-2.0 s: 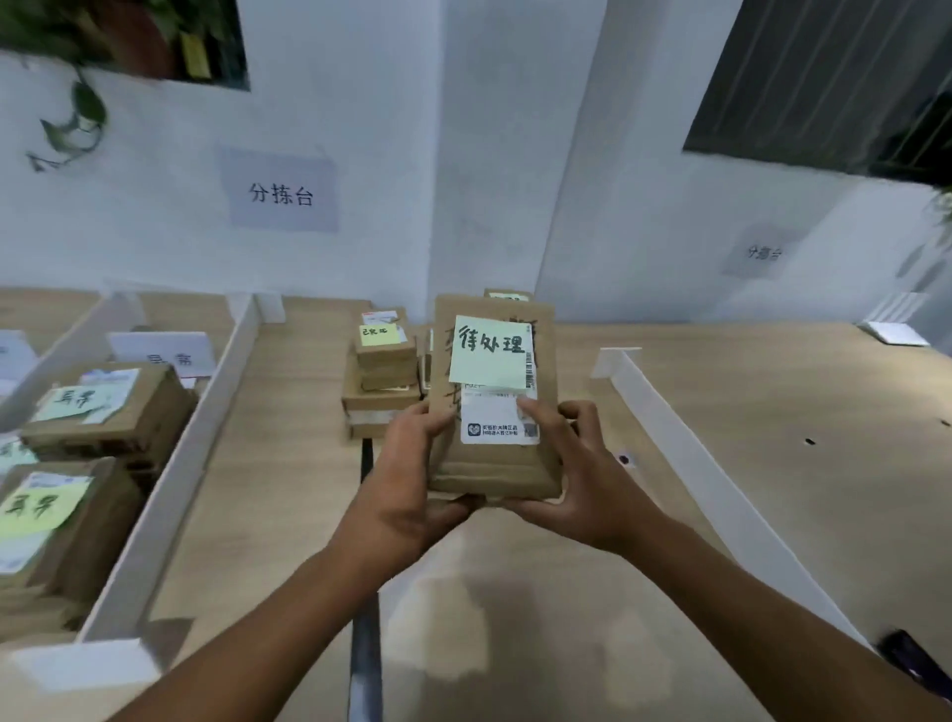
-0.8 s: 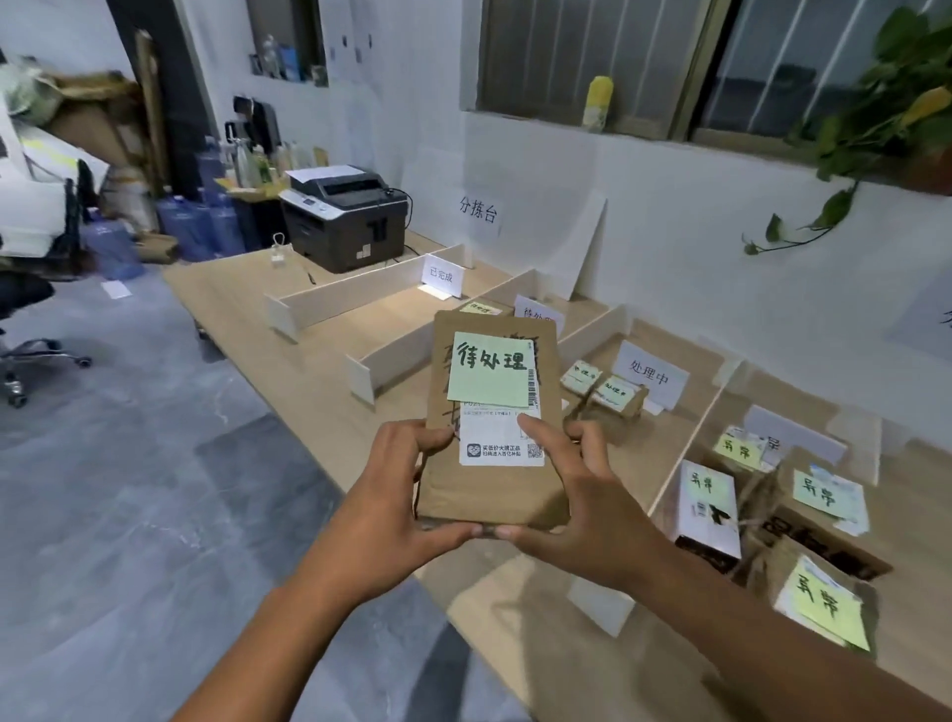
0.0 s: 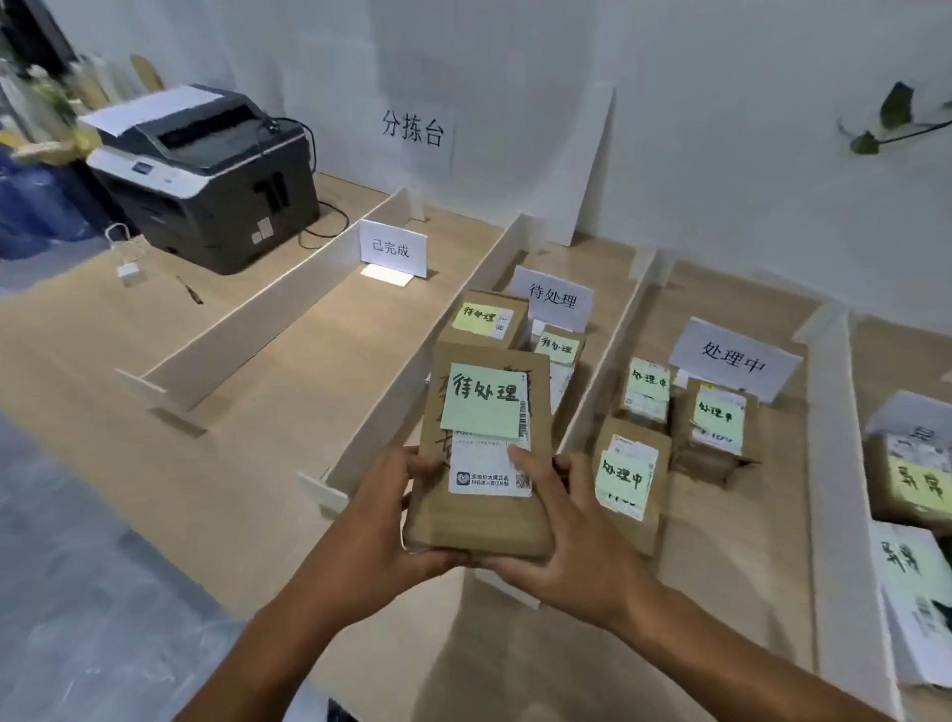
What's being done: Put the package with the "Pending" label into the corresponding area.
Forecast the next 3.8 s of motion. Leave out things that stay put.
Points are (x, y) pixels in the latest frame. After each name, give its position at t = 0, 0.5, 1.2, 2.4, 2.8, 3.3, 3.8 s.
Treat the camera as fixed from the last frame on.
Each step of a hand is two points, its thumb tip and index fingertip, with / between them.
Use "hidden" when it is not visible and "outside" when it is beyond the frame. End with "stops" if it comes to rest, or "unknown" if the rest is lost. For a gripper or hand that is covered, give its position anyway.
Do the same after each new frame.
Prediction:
narrow cardboard box with green Pending note: (483, 450) (427, 426) (435, 436) hidden hidden hidden hidden
left hand: (472, 554)/(441, 463) (395, 497)/(401, 436) (400, 504)/(406, 454) unknown
right hand: (485, 566)/(513, 447) (403, 504)/(448, 433) (408, 505)/(451, 445) unknown

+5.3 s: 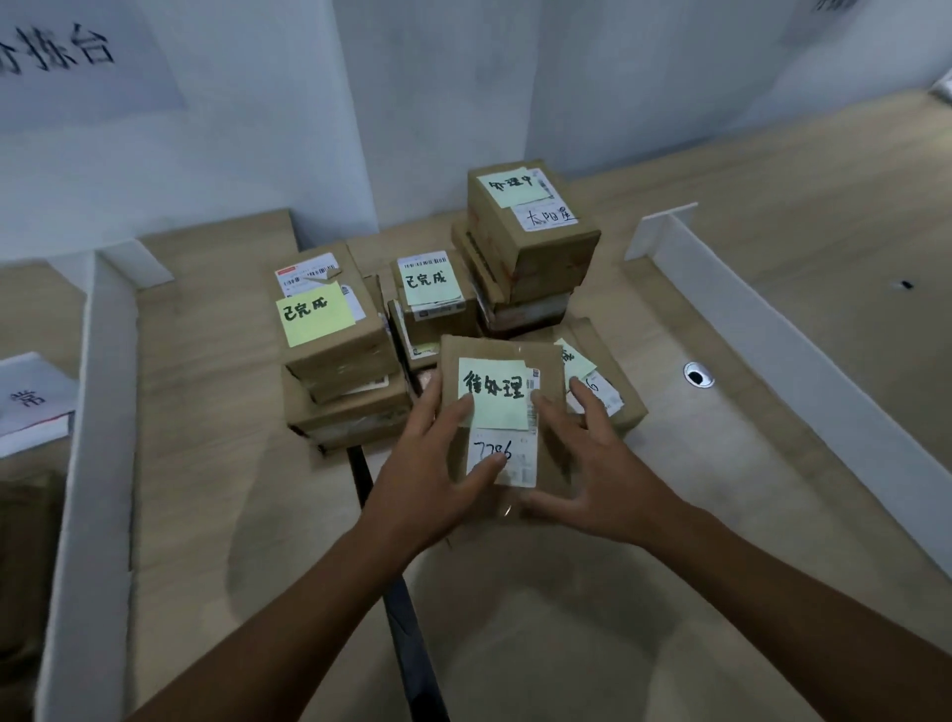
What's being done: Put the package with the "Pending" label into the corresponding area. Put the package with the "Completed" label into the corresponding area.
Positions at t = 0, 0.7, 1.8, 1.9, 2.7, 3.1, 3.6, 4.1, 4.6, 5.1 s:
wide cardboard box with green Pending note, marked 7786: (503, 424) (256, 705) hidden hidden hidden outside outside outside stops
left hand: (501, 455)/(470, 384) outside/(101, 717) unknown
right hand: (518, 497)/(536, 389) outside/(232, 590) unknown

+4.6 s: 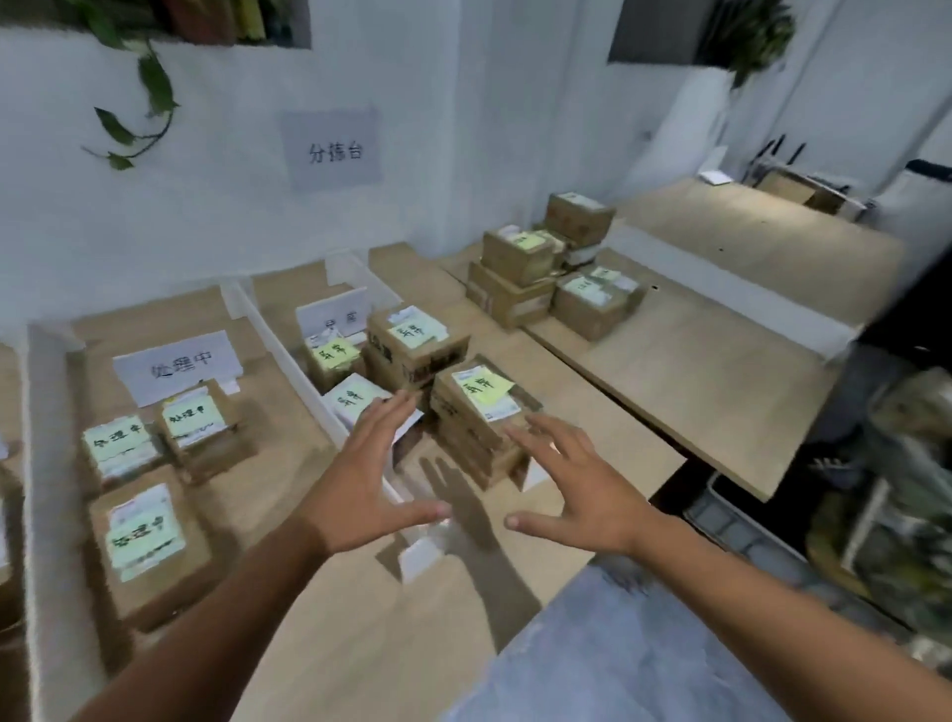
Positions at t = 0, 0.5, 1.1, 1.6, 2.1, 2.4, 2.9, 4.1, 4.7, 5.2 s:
taped cardboard box with green Completed note: (591, 304) (591, 304) (591, 304) (589, 302) (612, 308) (629, 290) (567, 293) outside hidden hidden
left hand: (449, 510)/(416, 395) (649, 390)/(619, 326) (653, 309)/(614, 277) (630, 310)/(592, 286) (631, 323)/(608, 295) (653, 311)/(628, 276) (604, 335)/(566, 285) unknown
right hand: (506, 514)/(510, 419) (679, 397)/(688, 348) (673, 313)/(669, 283) (624, 315)/(614, 284) (642, 322)/(633, 290) (662, 311)/(649, 267) (614, 330)/(582, 257) outside unknown

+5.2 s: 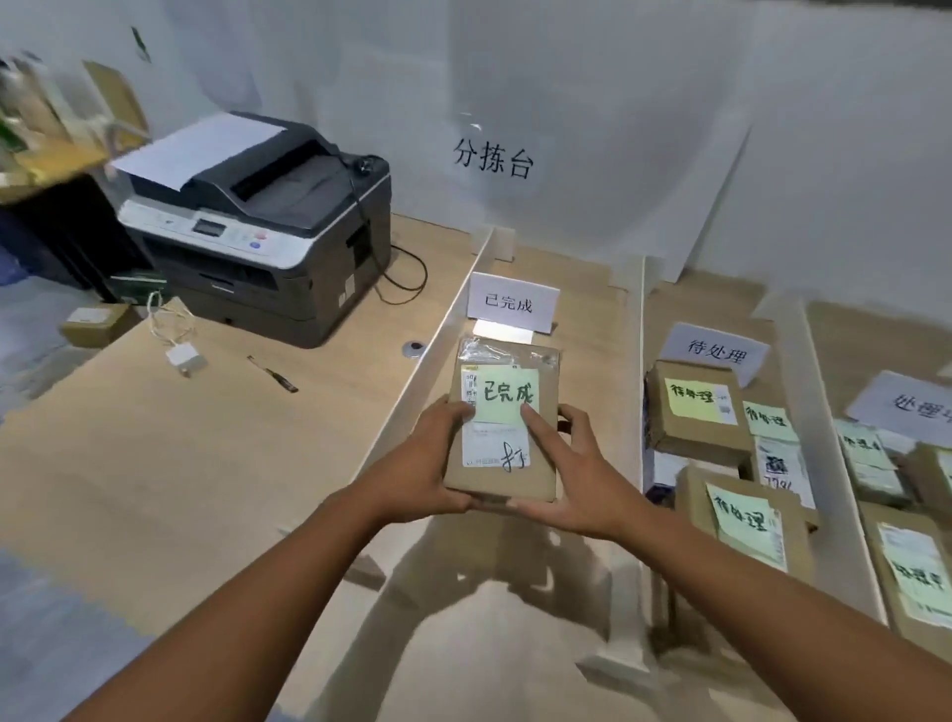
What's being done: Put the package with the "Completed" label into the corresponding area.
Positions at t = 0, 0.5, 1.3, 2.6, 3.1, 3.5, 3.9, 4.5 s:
taped cardboard box with green Completed note: (504, 420) (488, 372) (482, 366) stops
left hand: (480, 501)/(472, 406) (469, 414)/(467, 355) (717, 535)/(768, 392) unknown
right hand: (512, 504)/(527, 401) (482, 403)/(501, 351) (826, 608)/(911, 509) unknown

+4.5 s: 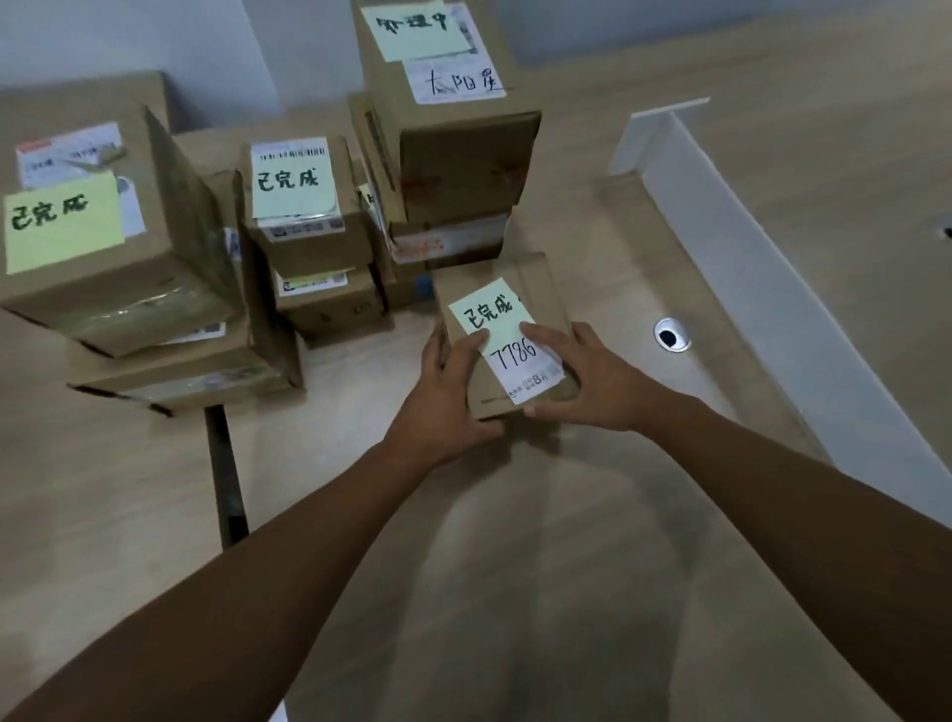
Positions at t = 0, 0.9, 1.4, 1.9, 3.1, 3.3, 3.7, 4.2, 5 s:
cardboard box with green Completed note, marked 7786: (506, 336) hidden hidden hidden outside outside outside outside outside

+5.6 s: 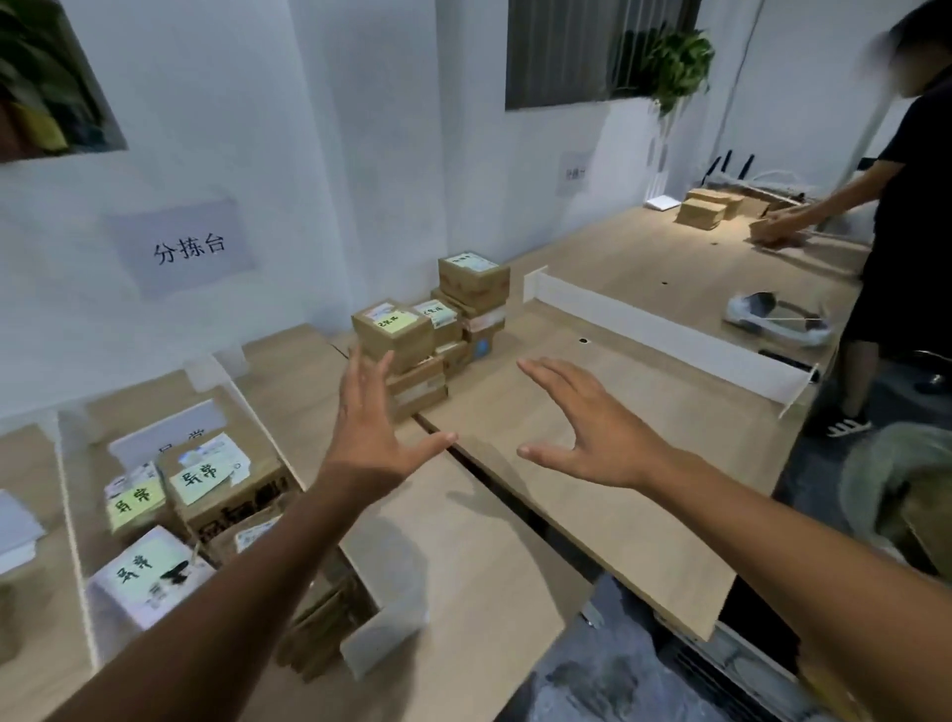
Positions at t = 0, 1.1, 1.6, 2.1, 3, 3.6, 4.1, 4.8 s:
small cardboard box with yellow Completed note: (393, 333) (393, 331) (407, 313) (303, 418) hidden hidden outside outside
left hand: (460, 437)/(391, 349) (414, 353)/(381, 325) (425, 350)/(393, 300) (385, 495)/(283, 418) unknown
right hand: (522, 444)/(523, 355) (425, 344)/(413, 312) (444, 339)/(426, 283) (404, 478)/(353, 375) unknown

